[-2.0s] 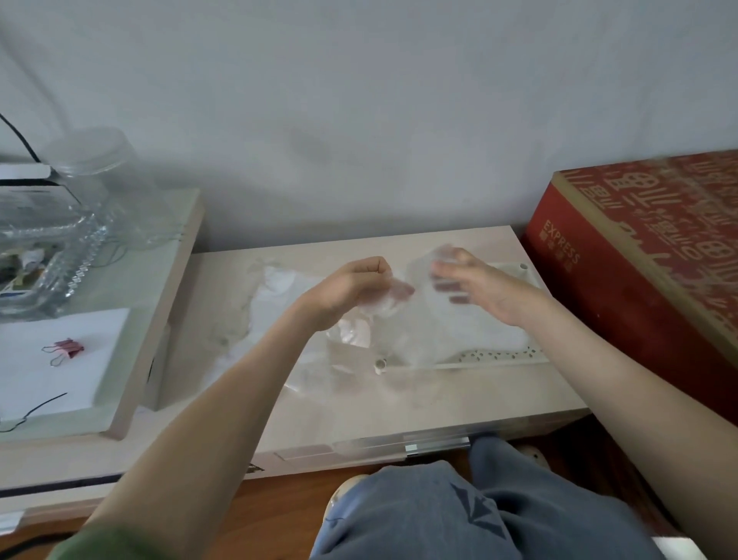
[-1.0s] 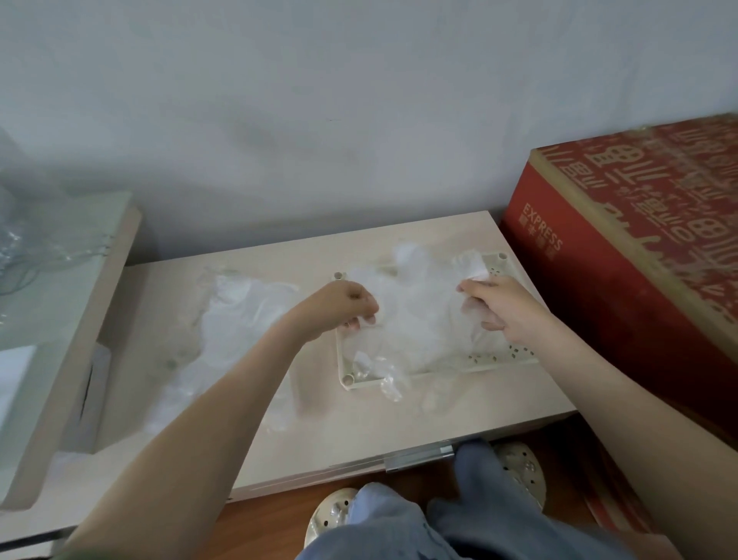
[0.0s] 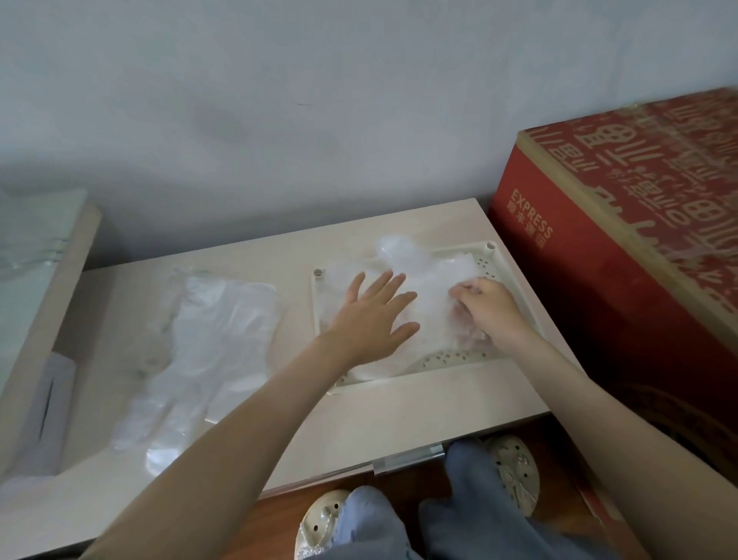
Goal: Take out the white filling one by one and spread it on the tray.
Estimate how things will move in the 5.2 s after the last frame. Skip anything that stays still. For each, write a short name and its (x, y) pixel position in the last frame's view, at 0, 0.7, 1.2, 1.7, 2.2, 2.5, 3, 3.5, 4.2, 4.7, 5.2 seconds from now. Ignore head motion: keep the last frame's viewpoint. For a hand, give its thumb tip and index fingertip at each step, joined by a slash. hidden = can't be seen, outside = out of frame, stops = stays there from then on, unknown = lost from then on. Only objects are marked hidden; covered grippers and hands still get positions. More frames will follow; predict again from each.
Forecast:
translucent plastic glove: (409, 309) (409, 312) (407, 308) (393, 316) (393, 316) (393, 316) (393, 316) hidden hidden hidden hidden
translucent plastic glove: hidden hidden hidden hidden (205, 359) (206, 363) (258, 293) (370, 317) (407, 310) (409, 313) (402, 302)
left hand: (415, 319)/(413, 288) (410, 319)/(415, 287) (416, 334)/(410, 290) (369, 312)/(366, 293) (224, 390)/(209, 375) (199, 365)/(203, 371) (240, 325)/(242, 329) (360, 325)/(363, 332) (381, 288)/(386, 293) (383, 285)/(379, 292) (352, 263)/(345, 267)
right hand: (454, 287)/(449, 292) (446, 298)/(451, 293) (412, 322)/(413, 272) (429, 314)/(432, 268) (359, 337)/(346, 295) (336, 349)/(327, 315) (287, 249)/(275, 285) (372, 310)/(367, 287) (440, 278)/(432, 275) (453, 255)/(441, 280) (474, 267)/(457, 264)

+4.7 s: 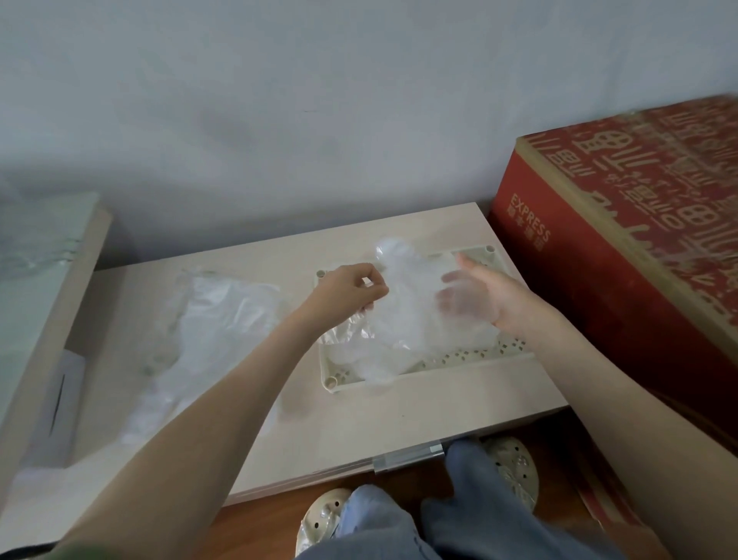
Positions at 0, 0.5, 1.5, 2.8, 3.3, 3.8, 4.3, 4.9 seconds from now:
translucent plastic glove: (213, 346) (213, 346) (213, 346) (213, 346) (213, 346) (191, 360) (197, 368) (338, 345)
left hand: (384, 286)/(380, 293) (354, 264)/(347, 268) (392, 311)/(415, 271) (415, 336)/(396, 288) (356, 302)/(346, 275) (221, 358)/(212, 354) (250, 306)/(253, 312) (330, 305)/(319, 277)
right hand: (452, 257)/(440, 282) (473, 269)/(457, 266) (457, 283)/(444, 275) (422, 312)/(432, 277) (445, 298)/(440, 286) (379, 333)/(376, 336) (343, 272)/(342, 302) (393, 293)/(380, 295)

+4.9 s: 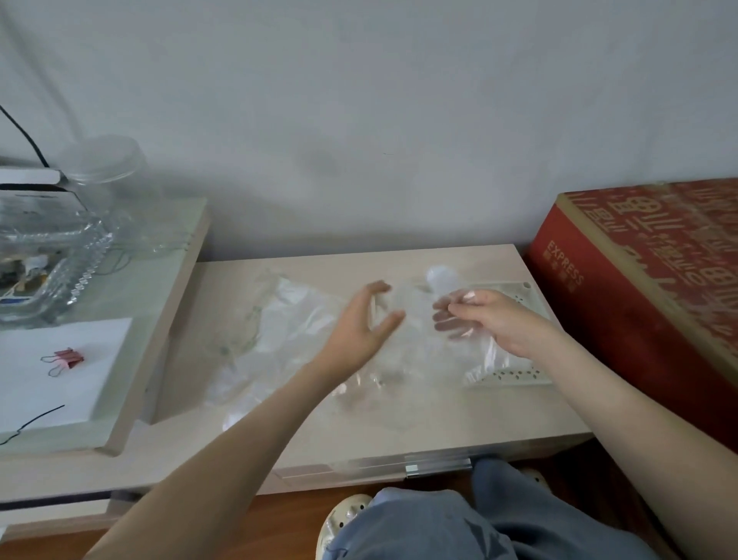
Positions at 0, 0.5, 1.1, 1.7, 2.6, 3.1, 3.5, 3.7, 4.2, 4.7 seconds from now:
translucent plastic glove: (415, 341) (436, 325) (452, 333) (455, 332) (459, 321) (451, 326) (453, 327) (456, 324) (456, 321) (446, 334)
left hand: (400, 311)/(389, 287) (415, 298)/(414, 302) (439, 304)/(426, 283) (455, 295)/(432, 273) (458, 276)/(450, 286) (425, 254)/(402, 232) (461, 314)/(461, 292) (461, 348)/(454, 305) (450, 348)/(443, 304) (398, 296)/(390, 274)
right hand: (449, 309)/(437, 309) (485, 294)/(474, 288) (500, 313)/(485, 281) (483, 315)/(466, 301) (507, 279)/(483, 284) (491, 302)/(492, 303) (492, 309)/(485, 309) (493, 309)/(485, 310) (478, 301)/(478, 276) (465, 314)/(467, 288)

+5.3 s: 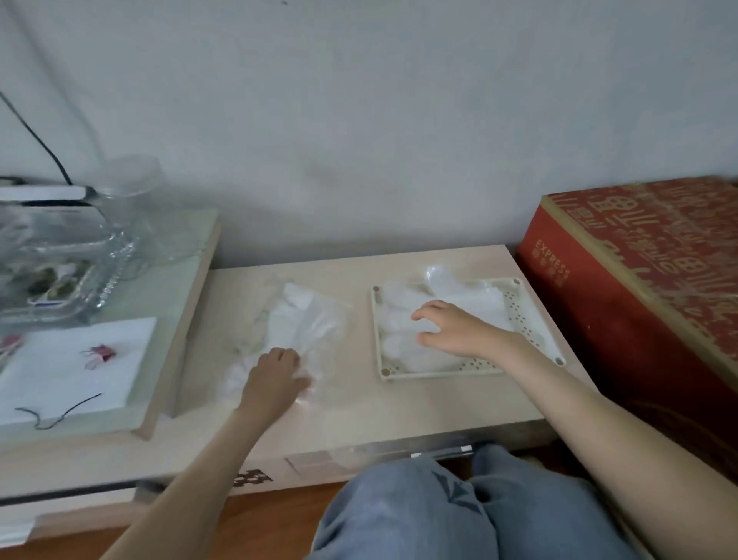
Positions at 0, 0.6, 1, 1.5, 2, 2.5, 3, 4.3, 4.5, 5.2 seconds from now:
translucent plastic glove: (291, 346) (302, 344) (393, 322) (429, 312) (441, 312) (452, 304) (440, 284) (457, 320) stops
left hand: (307, 375)/(297, 363) (329, 306)/(325, 310) (414, 327)/(411, 333) (400, 276)/(385, 278) (423, 266)/(418, 270) (446, 263)/(442, 266) (392, 240)/(397, 258) (460, 306)/(460, 291) (460, 333)/(454, 301) (458, 338)/(450, 305)
right hand: (417, 335)/(410, 317) (389, 292)/(387, 310) (412, 292)/(417, 275) (461, 286)/(449, 268) (473, 291)/(462, 282) (477, 304)/(484, 298) (472, 268)/(463, 260) (501, 319)/(490, 309) (497, 315)/(489, 313) (498, 320)/(495, 314)

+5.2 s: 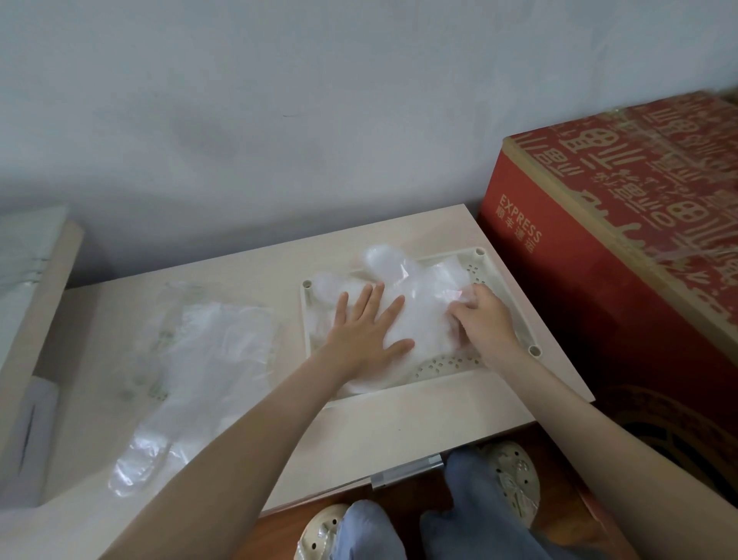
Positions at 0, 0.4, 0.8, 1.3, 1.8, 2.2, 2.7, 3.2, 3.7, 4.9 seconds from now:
translucent plastic glove: (208, 387) (208, 387) (208, 387) (208, 387) (197, 387) (183, 385) (273, 301) (332, 360) (338, 349) (400, 315)
left hand: (411, 337)/(401, 293) (410, 340)/(399, 293) (381, 325)/(374, 299) (243, 399)/(223, 379) (184, 396)/(204, 387) (164, 345)/(169, 353) (275, 321)/(278, 320) (328, 379)/(330, 375) (328, 307)/(317, 311) (417, 337)/(401, 291)
right hand: (459, 307)/(455, 299) (408, 325)/(399, 286) (420, 316)/(416, 280) (357, 334)/(347, 320) (358, 362)/(347, 357) (293, 361)/(299, 363) (305, 238)/(303, 263) (354, 328)/(344, 329) (382, 304)/(364, 306) (444, 287)/(437, 291)

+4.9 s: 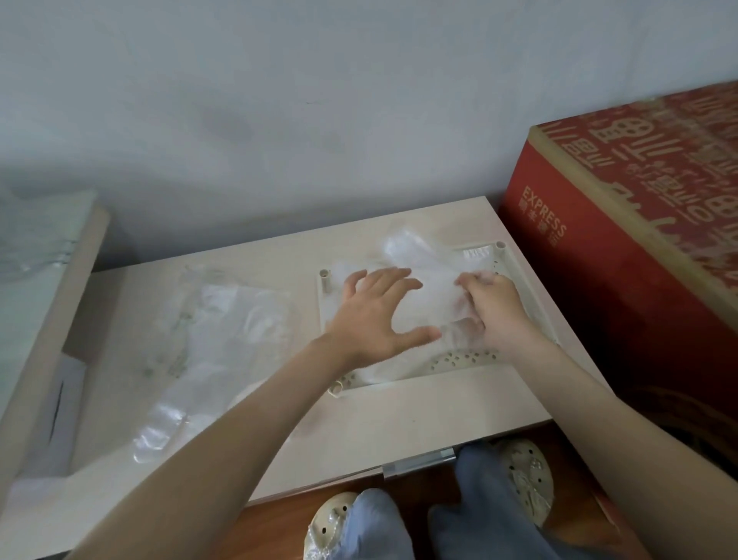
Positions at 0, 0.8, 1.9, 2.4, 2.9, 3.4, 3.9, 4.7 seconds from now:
translucent plastic glove: (417, 306) (408, 314) (409, 314) (401, 329) (401, 329) (401, 329) (401, 329) hidden
translucent plastic glove: (219, 364) (219, 364) (219, 364) (219, 364) (223, 363) (223, 389) (345, 323) (377, 330)
left hand: (435, 328)/(419, 283) (387, 292)/(395, 297) (414, 343)/(405, 290) (310, 330)/(311, 316) (245, 367)/(245, 377) (205, 342)/(216, 370) (352, 374)/(367, 356) (319, 293)/(288, 274)
right hand: (462, 279)/(455, 283) (457, 279)/(454, 293) (419, 309)/(425, 274) (424, 302)/(422, 263) (364, 347)/(360, 315) (308, 323)/(317, 327) (364, 296)/(352, 300) (416, 293)/(403, 295)

